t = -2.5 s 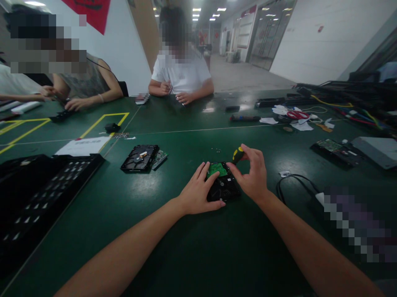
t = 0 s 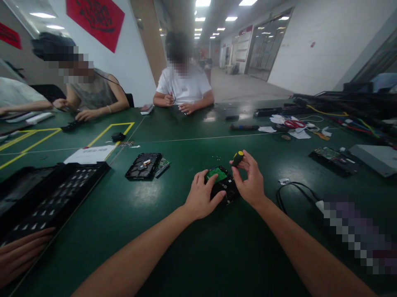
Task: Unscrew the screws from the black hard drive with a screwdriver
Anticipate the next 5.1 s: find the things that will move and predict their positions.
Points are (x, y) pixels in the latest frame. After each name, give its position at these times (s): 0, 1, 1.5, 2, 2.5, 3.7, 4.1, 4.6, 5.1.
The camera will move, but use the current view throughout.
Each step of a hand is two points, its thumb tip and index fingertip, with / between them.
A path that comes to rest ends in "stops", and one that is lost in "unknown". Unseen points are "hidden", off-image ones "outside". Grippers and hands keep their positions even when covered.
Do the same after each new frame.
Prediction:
yellow and black screwdriver: (236, 161) (236, 163) (236, 163) (235, 162) (230, 162) (216, 157) (217, 154) (212, 155) (209, 154)
left hand: (224, 193)/(218, 175) (214, 188)/(213, 174) (216, 189)/(214, 175) (217, 188)/(212, 174) (218, 168)/(213, 156) (226, 154)/(229, 148) (222, 154)/(226, 143) (226, 157)/(215, 154) (220, 152)/(218, 144)
right hand: (234, 169)/(244, 150) (234, 171)/(242, 153) (233, 172)/(240, 154) (233, 170)/(241, 152) (229, 170)/(236, 152) (238, 193)/(232, 165) (239, 193)/(235, 163) (240, 186)/(235, 175) (218, 181)/(232, 167)

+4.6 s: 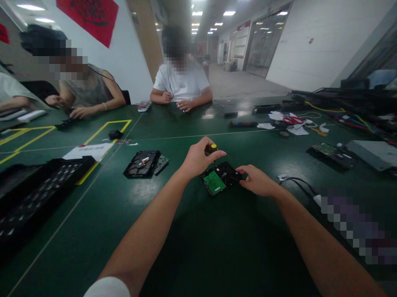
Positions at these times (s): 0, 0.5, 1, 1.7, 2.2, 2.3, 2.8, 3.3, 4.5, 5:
left hand: (225, 153)/(214, 150) (219, 148)/(218, 140) (218, 147)/(213, 148) (219, 149)/(217, 149) (214, 144)/(219, 140) (216, 146)/(218, 142) (215, 146)/(216, 141) (219, 146)/(220, 146) (216, 143)/(216, 147) (215, 143)/(220, 144)
right hand: (239, 181)/(235, 171) (217, 177)/(231, 164) (219, 178)/(222, 163) (221, 183)/(223, 160) (223, 182)/(224, 161) (223, 180)/(225, 161) (222, 182)/(225, 163) stops

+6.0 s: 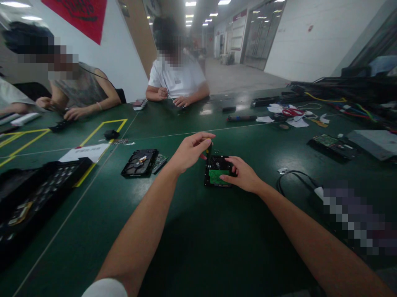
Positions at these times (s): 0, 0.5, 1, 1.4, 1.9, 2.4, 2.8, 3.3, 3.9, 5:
left hand: (213, 141)/(217, 138) (214, 141)/(216, 139) (217, 145)/(213, 141) (216, 144)/(210, 140) (213, 142)/(210, 139) (209, 139)/(206, 137) (209, 139)/(206, 137) (212, 142)/(210, 137) (211, 140)/(217, 138) (212, 142)/(216, 139)

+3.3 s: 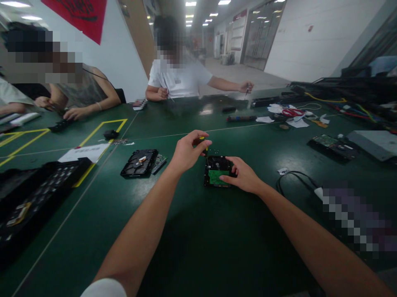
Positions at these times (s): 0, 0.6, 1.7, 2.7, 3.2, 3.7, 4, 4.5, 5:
left hand: (211, 142)/(209, 137) (210, 140)/(216, 138) (211, 142)/(215, 139) (209, 143)/(216, 139) (210, 147)/(218, 144) (212, 149)/(214, 145) (215, 148)/(205, 146) (218, 148)/(215, 146) (213, 141)/(221, 138)
right hand: (222, 176)/(224, 158) (222, 177)/(223, 158) (222, 177)/(223, 159) (222, 177)/(223, 158) (222, 177)/(223, 158) (222, 177)/(224, 159) (222, 177)/(224, 158) (222, 176)/(224, 158) (225, 167)/(225, 157)

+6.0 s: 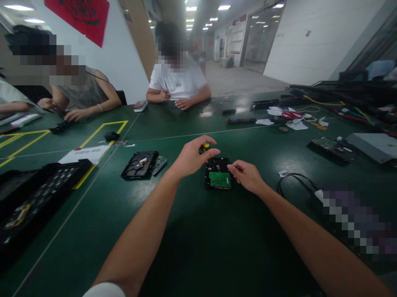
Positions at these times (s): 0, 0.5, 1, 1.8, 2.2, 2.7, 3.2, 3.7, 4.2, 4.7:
left hand: (220, 151)/(216, 146) (210, 137)/(216, 146) (216, 146)/(218, 144) (216, 146)/(220, 144) (213, 141)/(220, 144) (217, 143)/(218, 144) (218, 145)/(212, 146) (212, 138)/(215, 145) (221, 148)/(213, 149) (215, 141)/(218, 148)
right hand: (228, 166)/(231, 171) (224, 178)/(228, 175) (224, 186)/(227, 175) (224, 185)/(227, 173) stops

